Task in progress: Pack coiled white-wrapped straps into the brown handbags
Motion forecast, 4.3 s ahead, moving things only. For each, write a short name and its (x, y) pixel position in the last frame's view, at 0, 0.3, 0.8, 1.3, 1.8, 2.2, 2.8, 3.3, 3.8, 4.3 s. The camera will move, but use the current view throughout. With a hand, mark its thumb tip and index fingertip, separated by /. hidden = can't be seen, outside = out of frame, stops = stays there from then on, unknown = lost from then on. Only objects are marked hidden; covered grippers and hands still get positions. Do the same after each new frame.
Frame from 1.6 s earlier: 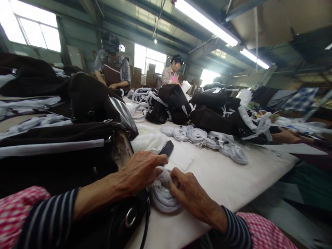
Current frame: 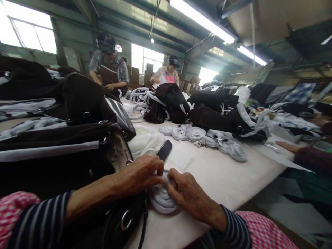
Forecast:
left hand: (165, 180)/(160, 179) (160, 177)/(163, 176) (161, 184)/(165, 181) (166, 184)/(167, 183) (160, 202)/(164, 196) (149, 203)/(164, 198) (156, 196)/(159, 199) (154, 197)/(160, 200) (154, 193)/(156, 198) (149, 192)/(159, 190)
right hand: (170, 187)/(170, 188) (166, 186)/(171, 188) (166, 183)/(171, 187) (166, 193)/(172, 187) (167, 183)/(172, 185) (168, 186)/(173, 188) (164, 192)/(169, 191) (162, 192)/(161, 184) (168, 193)/(166, 195) (169, 194)/(164, 201)

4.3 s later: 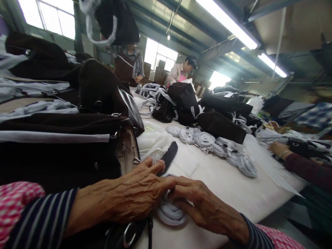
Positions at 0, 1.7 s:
coiled white-wrapped strap: (172, 206) (171, 199)
left hand: (154, 195)/(165, 194) (162, 194)/(163, 199)
right hand: (176, 202)/(170, 209) (182, 202)/(170, 200)

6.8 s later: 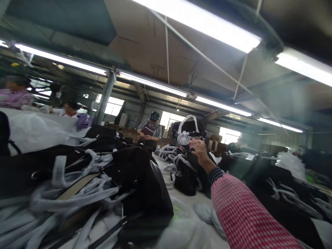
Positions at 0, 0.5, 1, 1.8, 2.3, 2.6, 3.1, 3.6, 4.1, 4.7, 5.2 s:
brown handbag with leopard charm: (144, 181) (144, 181) (145, 185) (197, 137) (160, 201) outside outside outside outside outside outside

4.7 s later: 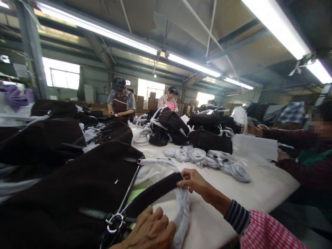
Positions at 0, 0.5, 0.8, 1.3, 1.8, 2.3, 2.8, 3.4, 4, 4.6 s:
brown handbag with leopard charm: (73, 197) (70, 202) (68, 206) (92, 207) (93, 205) (116, 200) (119, 200) (112, 202) (116, 201) (115, 201)
right hand: (179, 185)/(181, 182) (183, 148)/(175, 144) (157, 187)/(157, 187) (135, 196)/(127, 199) (130, 185)/(128, 180) (156, 177)/(158, 172) (158, 185)/(158, 180) (157, 180)/(154, 179) (152, 167)/(149, 169) (152, 177)/(152, 180)

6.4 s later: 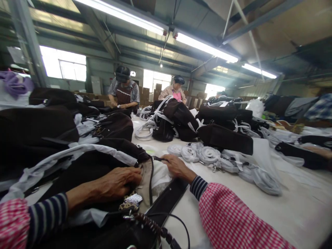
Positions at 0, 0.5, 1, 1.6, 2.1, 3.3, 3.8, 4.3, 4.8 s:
brown handbag with leopard charm: (96, 207) (92, 222) (87, 228) (88, 233) (83, 235) (95, 225) (95, 222) (96, 220) (96, 219)
small green paper tab: hidden outside outside outside outside (149, 172) (143, 171) hidden hidden
left hand: (126, 189)/(131, 188) (128, 188)/(133, 189) (128, 187)/(135, 188) (133, 184)/(133, 185) (142, 188)/(132, 188) (137, 188)/(137, 190) unknown
right hand: (164, 160)/(161, 157) (169, 190)/(174, 194) (205, 214)/(203, 213) (179, 202)/(182, 204) (176, 200)/(176, 203) (160, 176)/(160, 179) (149, 171)/(150, 175) (146, 171)/(146, 174) (142, 177)/(140, 180)

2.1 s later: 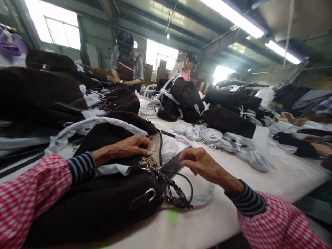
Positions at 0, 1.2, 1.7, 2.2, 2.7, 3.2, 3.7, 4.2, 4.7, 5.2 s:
brown handbag with leopard charm: (109, 181) (117, 176) (117, 174) (117, 173) (117, 172) (113, 172) (116, 175) stops
small green paper tab: (173, 216) (160, 143) (153, 142) hidden hidden hidden hidden hidden hidden hidden
right hand: (183, 165)/(183, 167) (170, 146)/(170, 149) (158, 143)/(160, 146) (156, 143)/(156, 145) (152, 146)/(151, 149) (172, 146)/(174, 151) (176, 162)/(173, 154) (168, 157)/(169, 160) (165, 158)/(165, 162) (162, 158)/(164, 163)

